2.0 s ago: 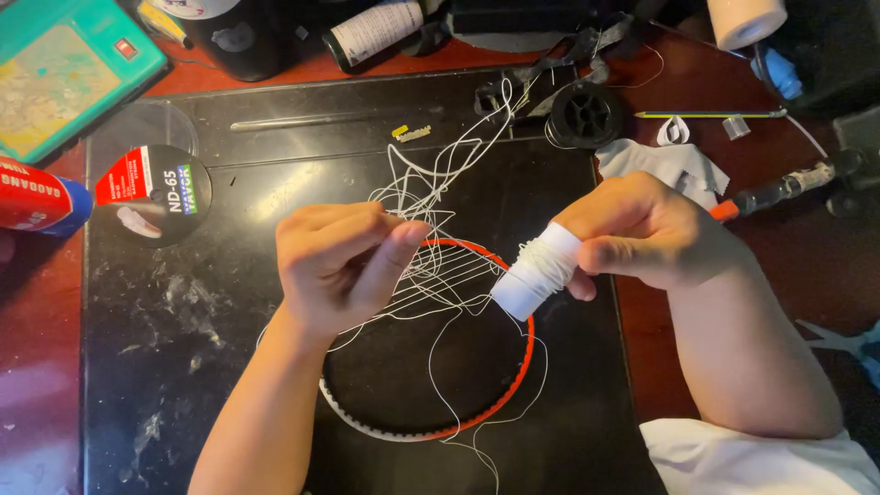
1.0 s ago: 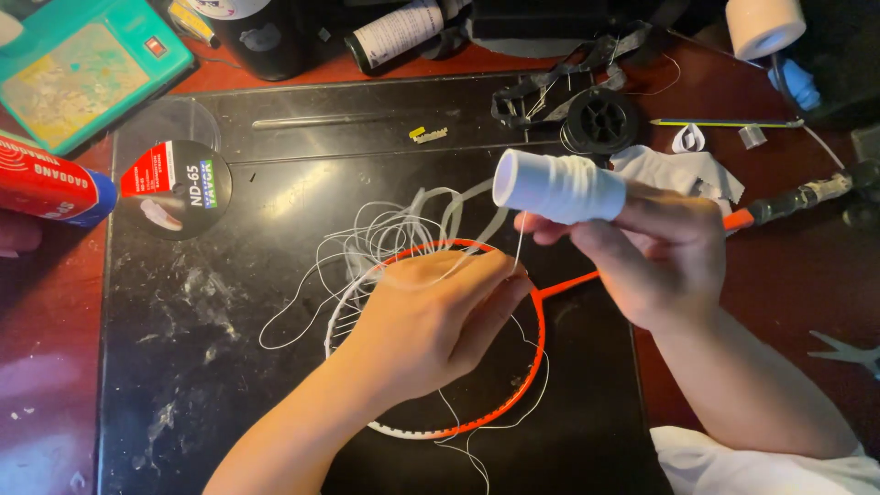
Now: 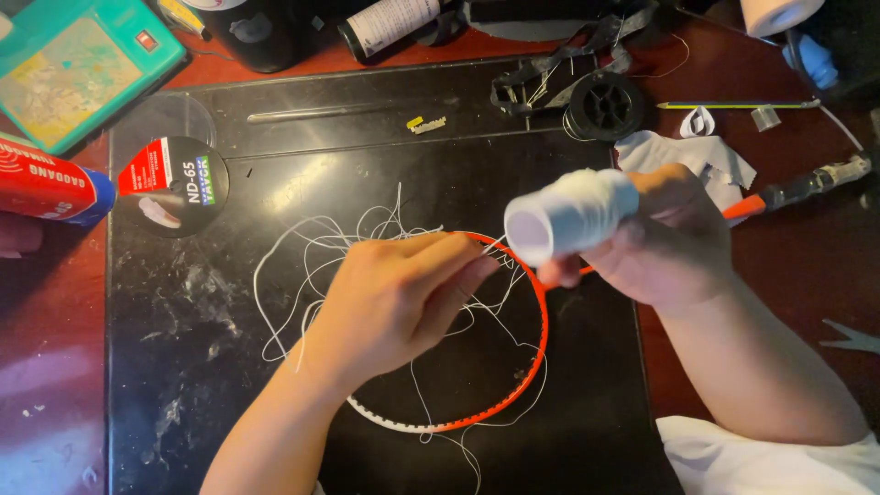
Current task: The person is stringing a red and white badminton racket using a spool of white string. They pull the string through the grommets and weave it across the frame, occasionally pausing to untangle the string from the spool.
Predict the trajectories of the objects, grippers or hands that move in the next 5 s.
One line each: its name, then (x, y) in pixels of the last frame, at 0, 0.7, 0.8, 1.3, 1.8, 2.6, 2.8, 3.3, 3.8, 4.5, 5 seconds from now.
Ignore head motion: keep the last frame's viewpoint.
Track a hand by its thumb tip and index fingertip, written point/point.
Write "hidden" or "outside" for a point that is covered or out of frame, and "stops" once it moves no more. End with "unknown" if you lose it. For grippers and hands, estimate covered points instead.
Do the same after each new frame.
white tube spool wound with string: (569, 217) (570, 154) (574, 135) (602, 272) (523, 212) (554, 245) (583, 130) (600, 186) (520, 292) (549, 257) (512, 165)
loose tangled white string: (355, 242) (353, 248) (351, 250) (335, 267) (339, 267) (311, 267) (347, 246) (343, 225) (341, 227) (312, 228) (328, 258)
left hand: (487, 273)/(468, 271) (488, 263)/(460, 269) (485, 260)/(454, 272) (463, 236)/(462, 253) (462, 238)/(470, 240) (436, 216)/(431, 219) (469, 239)/(458, 245) (449, 233)/(438, 244) (458, 245)/(444, 250) (444, 229)/(437, 212) (474, 261)/(469, 243)
right hand: (633, 234)/(598, 213) (625, 180)/(578, 182) (606, 169)/(573, 147) (634, 256)/(616, 263) (530, 229)/(543, 215) (585, 242)/(575, 240) (637, 155)/(604, 157) (662, 201)/(636, 181) (558, 307)/(543, 298) (570, 257)/(575, 255) (526, 197)/(547, 192)

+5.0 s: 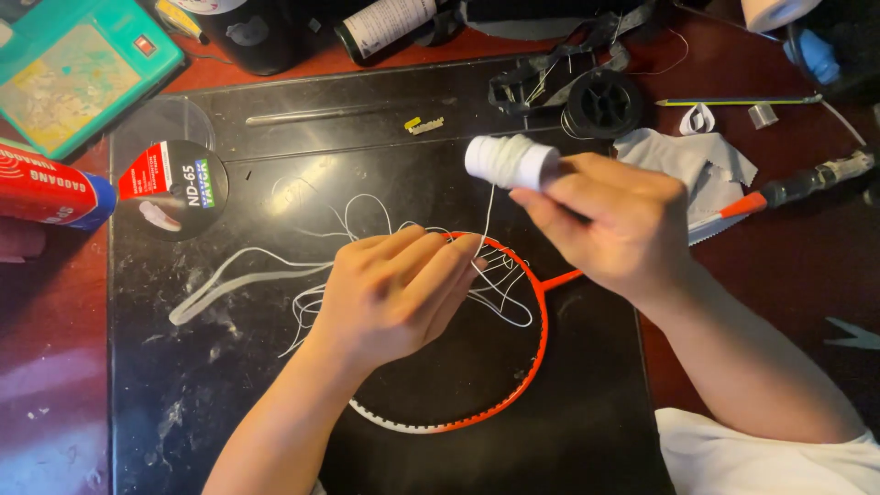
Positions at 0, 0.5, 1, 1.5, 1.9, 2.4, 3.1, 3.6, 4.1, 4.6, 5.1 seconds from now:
white tube spool wound with string: (510, 162) (593, 209) (506, 190) (493, 173) (551, 245) (657, 96) (561, 145) (511, 227) (448, 192) (357, 178) (532, 357)
loose tangled white string: (327, 258) (321, 210) (320, 209) (347, 253) (424, 232) (457, 265) (443, 201) (426, 165) (461, 256) (443, 209) (449, 224)
left hand: (473, 260)/(468, 241) (431, 243)/(427, 233) (441, 232)/(423, 233) (484, 263)/(471, 255) (419, 208)/(409, 222) (432, 211)/(408, 235) (382, 220)/(354, 176) (507, 281)/(500, 190) (431, 238)/(433, 151) (284, 180)/(349, 146) (531, 388)/(526, 305)
right hand: (525, 195)/(546, 189) (651, 198)/(613, 181) (521, 206)/(531, 192) (518, 200)/(509, 193) (565, 240)/(570, 238) (676, 165)/(632, 138) (568, 173)/(586, 150) (546, 257)/(559, 232) (514, 252)/(491, 234) (503, 291)/(475, 279) (595, 432)/(631, 326)

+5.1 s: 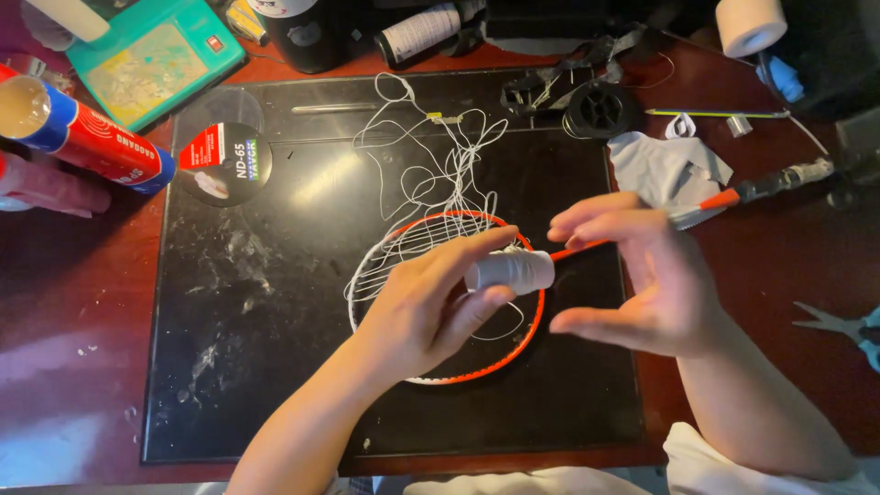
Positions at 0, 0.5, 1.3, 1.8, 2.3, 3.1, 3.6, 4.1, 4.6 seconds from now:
white tube spool wound with string: (512, 271) (564, 285) (561, 255) (542, 372) (557, 366) (565, 351) (553, 350) (535, 308) (532, 284)
loose tangled white string: (443, 179) (443, 179) (445, 199) (449, 194) (460, 192) (471, 181) (467, 188) stops
left hand: (509, 297)/(507, 229) (514, 314)/(512, 282) (496, 317)/(498, 308) (515, 346)/(522, 332) (514, 352)/(526, 338) (515, 325)/(514, 325) (527, 346)/(519, 336) (519, 324)/(509, 319) (525, 319)/(513, 314)
right hand: (560, 331)/(586, 235) (560, 324)/(579, 270) (568, 285)/(572, 244) (566, 398)/(547, 363) (574, 395)/(565, 342) (581, 380)/(577, 333) (564, 393)/(546, 337) (540, 345)/(531, 307) (536, 312)/(529, 268)

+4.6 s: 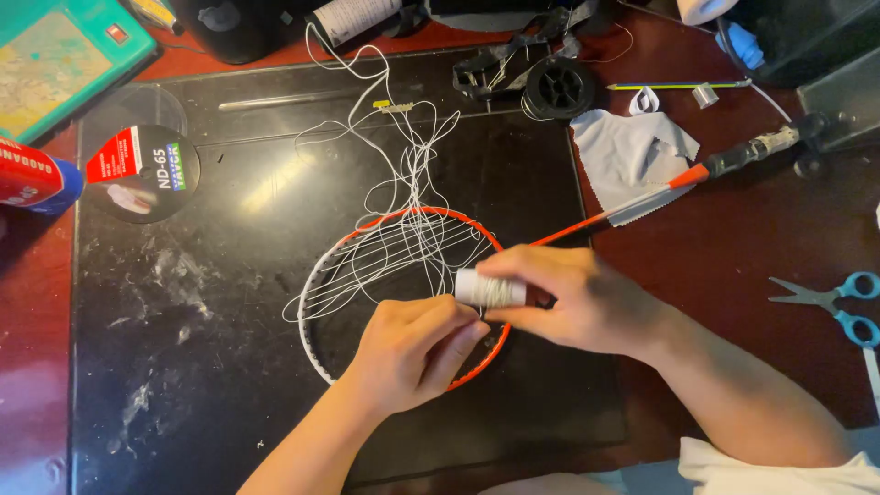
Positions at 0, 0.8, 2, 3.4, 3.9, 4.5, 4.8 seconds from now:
white tube spool wound with string: (491, 289) (526, 368) (496, 277) (521, 282) (517, 319) (514, 314) (531, 400)
loose tangled white string: (410, 193) (421, 208) (427, 201) (443, 216) (437, 238) (420, 274) (418, 282)
left hand: (484, 330)/(472, 325) (485, 335)/(479, 340) (488, 335)/(478, 331) (501, 359)/(485, 352) (498, 360)/(487, 353) (492, 352)/(478, 352) (488, 374)/(476, 367)
right hand: (498, 318)/(487, 272) (556, 402)/(532, 351) (501, 307)/(494, 265) (518, 314)/(530, 270) (529, 348)/(521, 316) (527, 345)/(516, 298) (559, 434)/(531, 385)

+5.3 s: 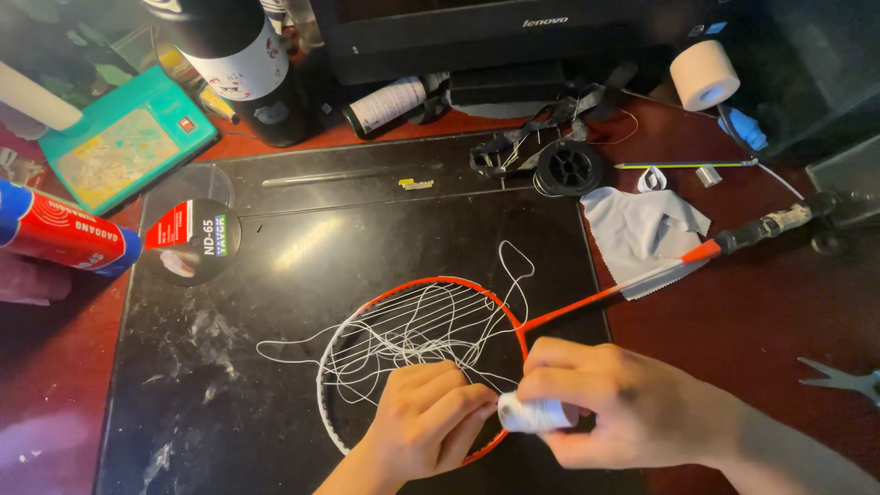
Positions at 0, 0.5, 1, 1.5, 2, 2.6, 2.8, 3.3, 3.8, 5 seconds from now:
white tube spool wound with string: (536, 411) (513, 346) (519, 346) (512, 368) (515, 337) (530, 372) (532, 340) (548, 390) (542, 326) (521, 336)
loose tangled white string: (415, 346) (432, 326) (406, 349) (403, 346) (433, 344) (453, 357) (469, 384) (474, 365) (463, 372) (463, 378)
left hand: (492, 408)/(483, 398) (484, 382)/(488, 370) (494, 384)/(487, 364) (489, 385)/(491, 347) (480, 375)/(478, 356) (489, 387)/(477, 373) (503, 401)/(493, 380) (477, 372)/(479, 351) (485, 377)/(477, 336) (479, 378)/(460, 368)
right hand: (552, 446)/(526, 406) (517, 370)/(515, 340) (522, 384)/(535, 335) (528, 401)/(523, 351) (521, 357)/(516, 330) (546, 402)/(535, 351) (553, 370)/(551, 326) (564, 407)/(543, 388) (538, 359)/(565, 318) (524, 360)/(511, 331)

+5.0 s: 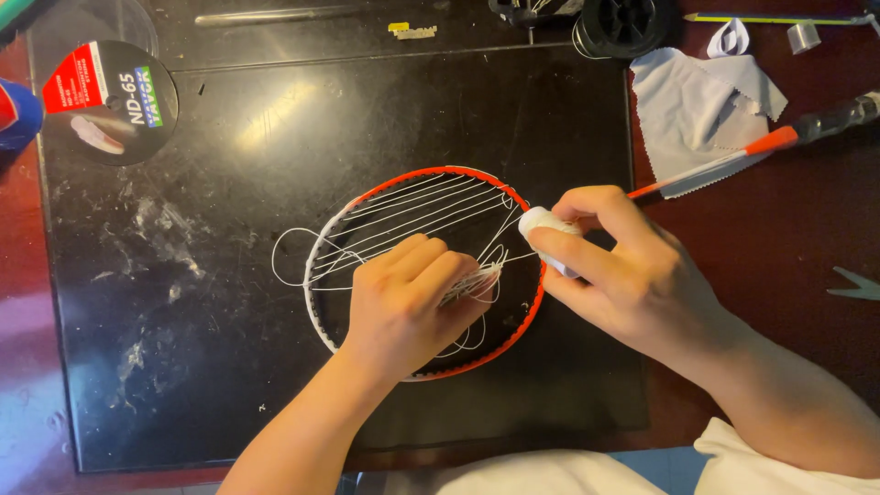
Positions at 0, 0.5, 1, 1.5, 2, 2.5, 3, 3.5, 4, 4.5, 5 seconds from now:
white tube spool wound with string: (549, 238) (575, 310) (593, 311) (603, 308) (585, 329) (596, 313) (588, 273) (614, 228) (695, 171) (664, 178) (635, 185)
loose tangled white string: (472, 286) (480, 282) (489, 270) (486, 288) (500, 279) (501, 282) (503, 274) (458, 238) (451, 220) (478, 233) (487, 252)
left hand: (490, 285)/(469, 275) (480, 267)/(470, 239) (442, 245)/(427, 239) (413, 283)/(416, 223) (504, 317)/(492, 288) (476, 282)/(476, 274) (480, 285)/(494, 259) (399, 238)/(376, 245) (394, 218)/(385, 220) (454, 240)/(451, 227) (465, 255)/(460, 245)
right hand: (547, 265)/(539, 233) (603, 338)/(580, 292) (629, 318)/(593, 286) (620, 317)/(603, 281) (612, 335)/(588, 302) (618, 322)/(593, 277) (655, 288)/(586, 239) (678, 255)/(613, 198) (721, 201)/(695, 186) (688, 204)/(664, 172) (638, 224)/(657, 153)

